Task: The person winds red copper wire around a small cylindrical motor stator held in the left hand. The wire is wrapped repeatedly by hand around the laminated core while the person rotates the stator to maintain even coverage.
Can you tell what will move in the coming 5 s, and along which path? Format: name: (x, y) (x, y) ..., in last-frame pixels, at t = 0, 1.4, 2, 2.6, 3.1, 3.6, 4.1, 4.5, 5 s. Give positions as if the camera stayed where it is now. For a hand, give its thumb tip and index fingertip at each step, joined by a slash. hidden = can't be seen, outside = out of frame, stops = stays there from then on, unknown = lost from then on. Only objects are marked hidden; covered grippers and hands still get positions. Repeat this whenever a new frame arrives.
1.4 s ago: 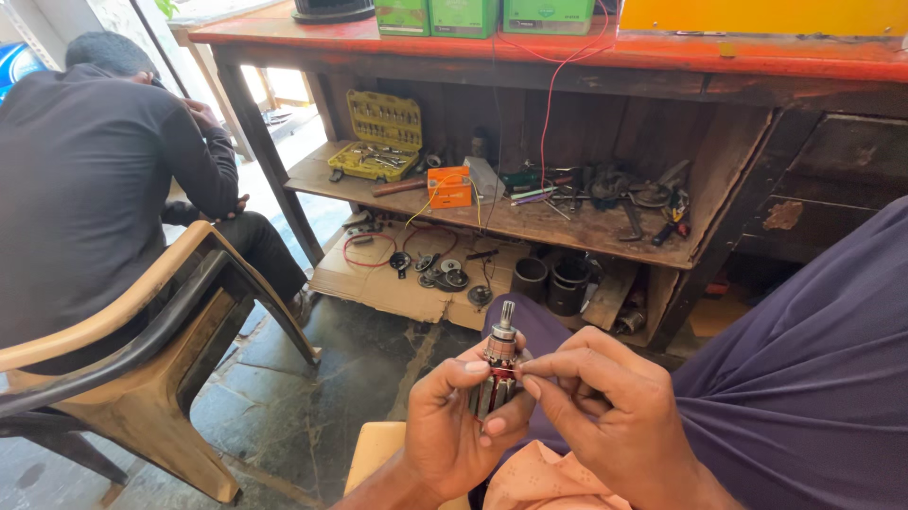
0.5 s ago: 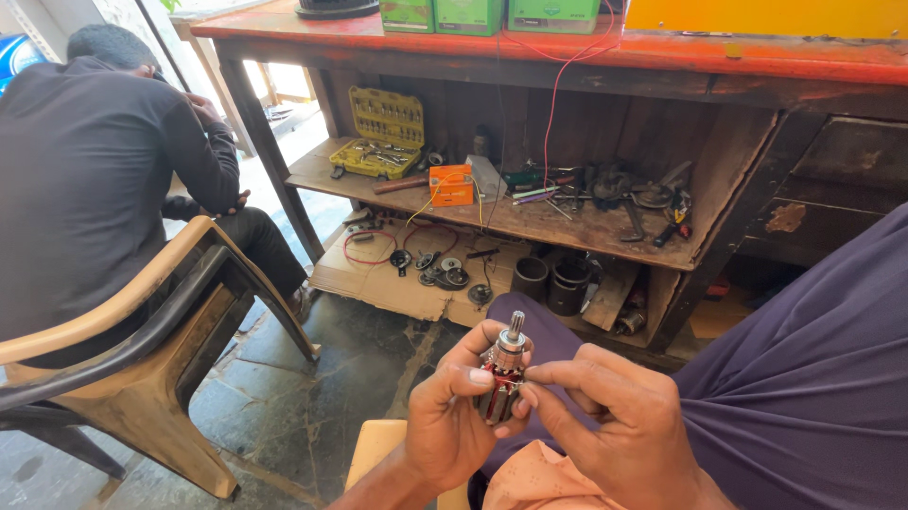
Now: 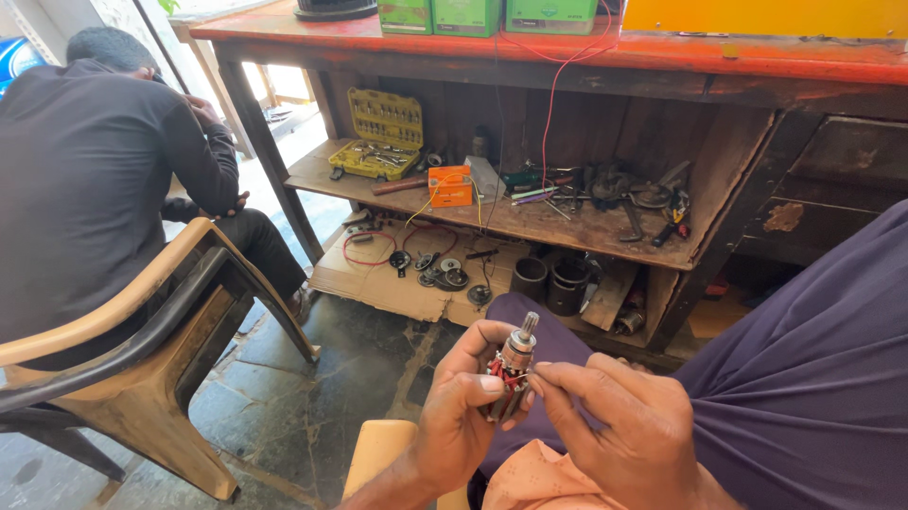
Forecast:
small cylindrical motor stator: (511, 371) (497, 386) (488, 407) (462, 373) (461, 365) (462, 361) (464, 362) (471, 364) (479, 370)
red copper wire: (526, 374) (509, 399) (498, 426) (478, 380) (529, 418) (537, 411) (539, 416) (544, 421) (555, 430)
left hand: (492, 378)/(515, 341) (469, 393)/(506, 352) (464, 392)/(512, 386) (439, 363)/(478, 356) (440, 356)/(476, 346) (441, 352)/(476, 342) (443, 354)/(478, 343) (450, 355)/(485, 346) (455, 361)/(487, 349)
right hand: (540, 382)/(550, 368) (522, 407)/(535, 395) (513, 453)/(523, 421) (539, 444)/(571, 393) (551, 435)/(575, 387) (546, 430)/(558, 394) (545, 423)/(548, 400) (551, 425)/(552, 407) (556, 424)/(553, 414)

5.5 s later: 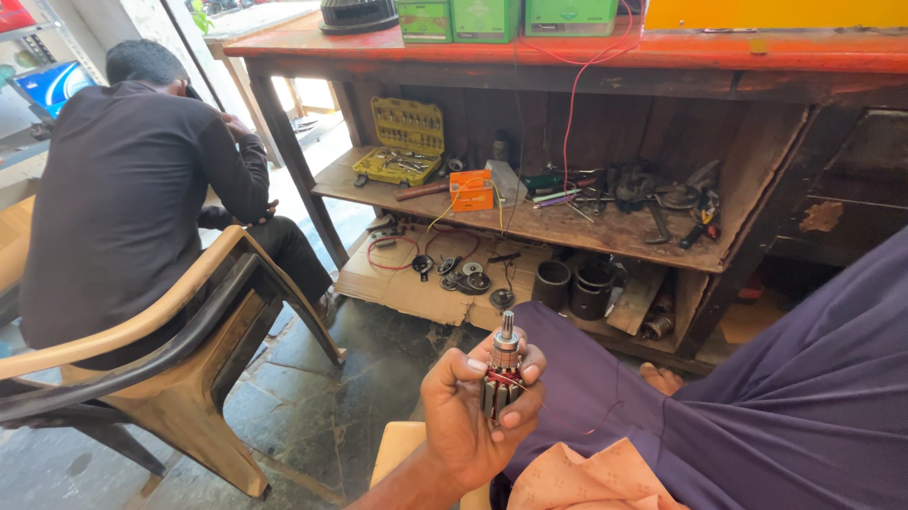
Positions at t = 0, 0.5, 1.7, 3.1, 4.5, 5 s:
small cylindrical motor stator: (504, 370) (512, 384) (524, 391) (521, 375) (509, 371) (507, 368)
red copper wire: (582, 432) (526, 394) (544, 396) (538, 379) (524, 374) (522, 371)
left hand: (479, 361)/(509, 352) (484, 374)/(517, 350) (494, 382)/(533, 369) (495, 374)/(532, 349) (491, 382)/(515, 343) (483, 371)/(515, 337)
right hand: (583, 434)/(577, 426) (541, 417)/(550, 380) (555, 396)/(566, 386) (552, 389)/(553, 367) (557, 405)/(543, 378) (547, 403)/(534, 373)

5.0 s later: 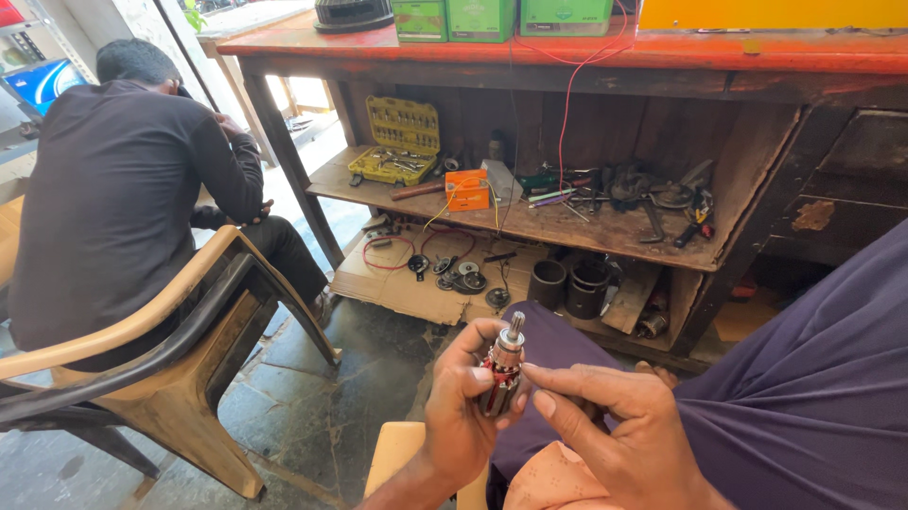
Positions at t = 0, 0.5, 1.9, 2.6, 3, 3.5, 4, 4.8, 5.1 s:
small cylindrical motor stator: (502, 368) (511, 370) (483, 352) (475, 353) (477, 355) (479, 357) (488, 365) (503, 362) (507, 365)
red copper wire: (518, 371) (530, 378) (507, 429) (493, 437) (493, 439) (495, 438) (501, 381) (527, 397) (528, 392)
left hand: (479, 371)/(510, 338) (484, 362)/(525, 352) (461, 344)/(498, 325) (459, 344)/(483, 329) (458, 345)/(485, 330) (460, 347)/(487, 332) (465, 351)/(500, 338) (482, 354)/(515, 320) (484, 360)/(517, 324)
right hand: (542, 403)/(530, 373) (559, 385)/(542, 364) (515, 480)/(509, 449) outside/(505, 495) outside/(507, 494) (522, 507)/(501, 497) (554, 485)/(579, 461) (523, 439)/(530, 394) (525, 428)/(535, 389)

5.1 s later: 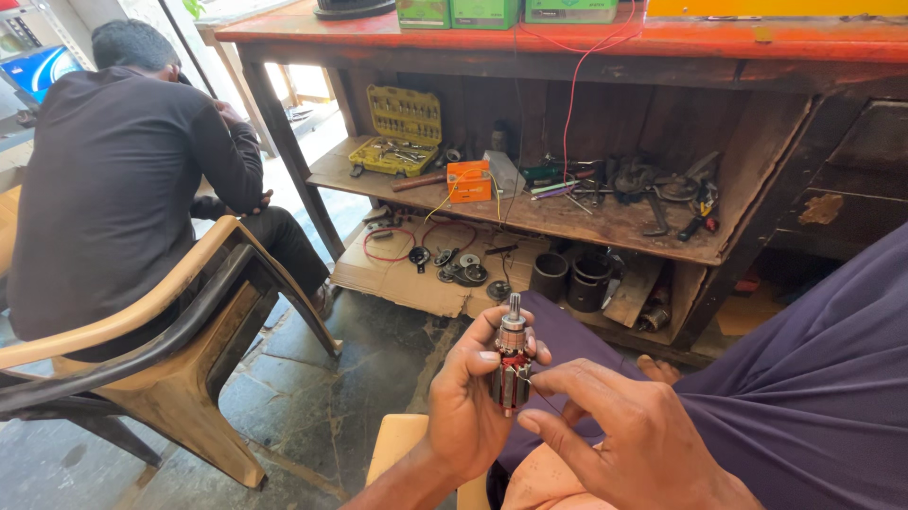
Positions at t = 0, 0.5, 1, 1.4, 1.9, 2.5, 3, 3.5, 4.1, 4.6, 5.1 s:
small cylindrical motor stator: (512, 358) (520, 352) (521, 354) (521, 348) (490, 332) (514, 356) (465, 325) (486, 329) (513, 343) (492, 323) (474, 321)
red copper wire: (533, 387) (535, 369) (533, 363) (527, 375) (548, 336) (622, 314) (637, 296) (684, 285) (719, 289) (704, 300) (587, 308)
left hand: (489, 353)/(523, 317) (499, 352)/(535, 316) (504, 352)/(535, 318) (504, 331)/(529, 310) (470, 305)/(506, 292) (519, 335)/(533, 326) (454, 299)/(484, 295) (485, 308)/(499, 293) (508, 326)/(523, 301) (509, 319)/(505, 296) (450, 292)/(483, 286)
right hand: (530, 423)/(540, 384) (547, 388)/(551, 374) (538, 374)/(543, 353) (541, 391)/(538, 366) (575, 356)/(579, 332) (713, 271)/(723, 261) (780, 278)/(776, 276) (760, 313)/(808, 286) (545, 375)/(554, 329) (541, 392)/(537, 347) (631, 315)/(635, 283)

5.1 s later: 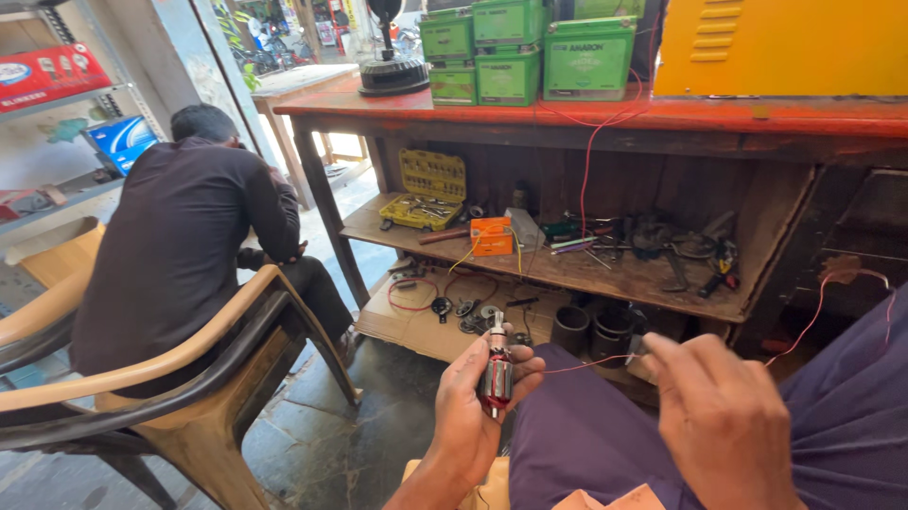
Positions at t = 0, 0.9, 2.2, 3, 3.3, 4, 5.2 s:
small cylindrical motor stator: (498, 368) (483, 367) (490, 364) (540, 389) (524, 378) (511, 365) (498, 366)
red copper wire: (603, 360) (682, 353) (580, 382) (563, 384) (549, 419) (597, 373) (578, 370)
left hand: (477, 340)/(507, 336) (465, 343)/(494, 335) (470, 334)/(505, 328) (527, 365)/(547, 344) (510, 353)/(527, 330) (497, 343)/(511, 319) (474, 337)/(506, 321)
right hand: (644, 368)/(647, 338) (846, 358)/(845, 324) (604, 396)/(615, 401) (565, 418)/(571, 384) (555, 443)/(557, 432) (668, 367)/(679, 362) (637, 376)/(642, 369)

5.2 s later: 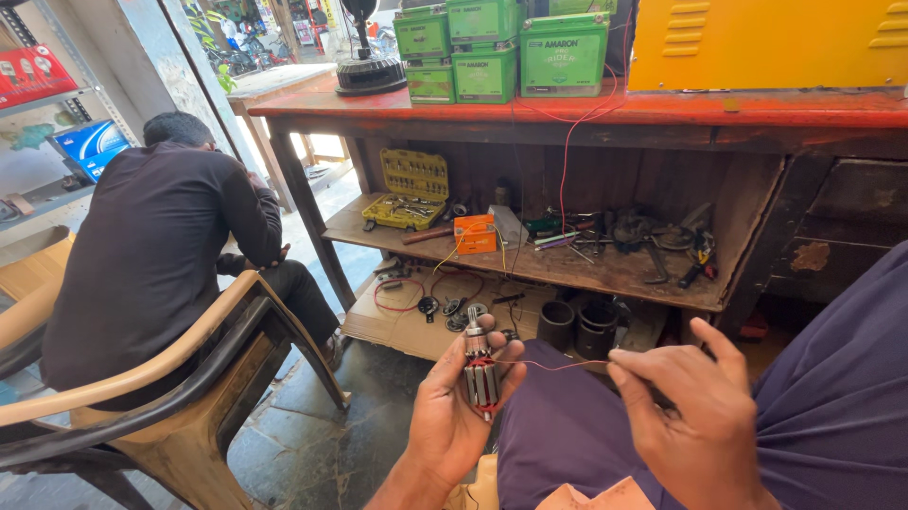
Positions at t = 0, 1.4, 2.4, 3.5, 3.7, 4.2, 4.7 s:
small cylindrical motor stator: (480, 367) (507, 383) (516, 384) (493, 371) (501, 376) (521, 388) (489, 373)
red copper wire: (556, 367) (536, 417) (568, 343) (562, 361) (565, 362) (543, 394) (568, 358)
left hand: (454, 339)/(486, 321) (493, 359)/(498, 337) (513, 367)/(517, 340) (473, 343)/(495, 323) (485, 351)/(505, 329) (515, 372)/(521, 342) (467, 344)/(493, 323)
right hand: (614, 370)/(618, 363) (550, 427)/(549, 416) (627, 377)/(638, 331) (627, 363)/(633, 360) (634, 361)/(643, 337) (549, 424)/(548, 395) (637, 357)/(640, 348)

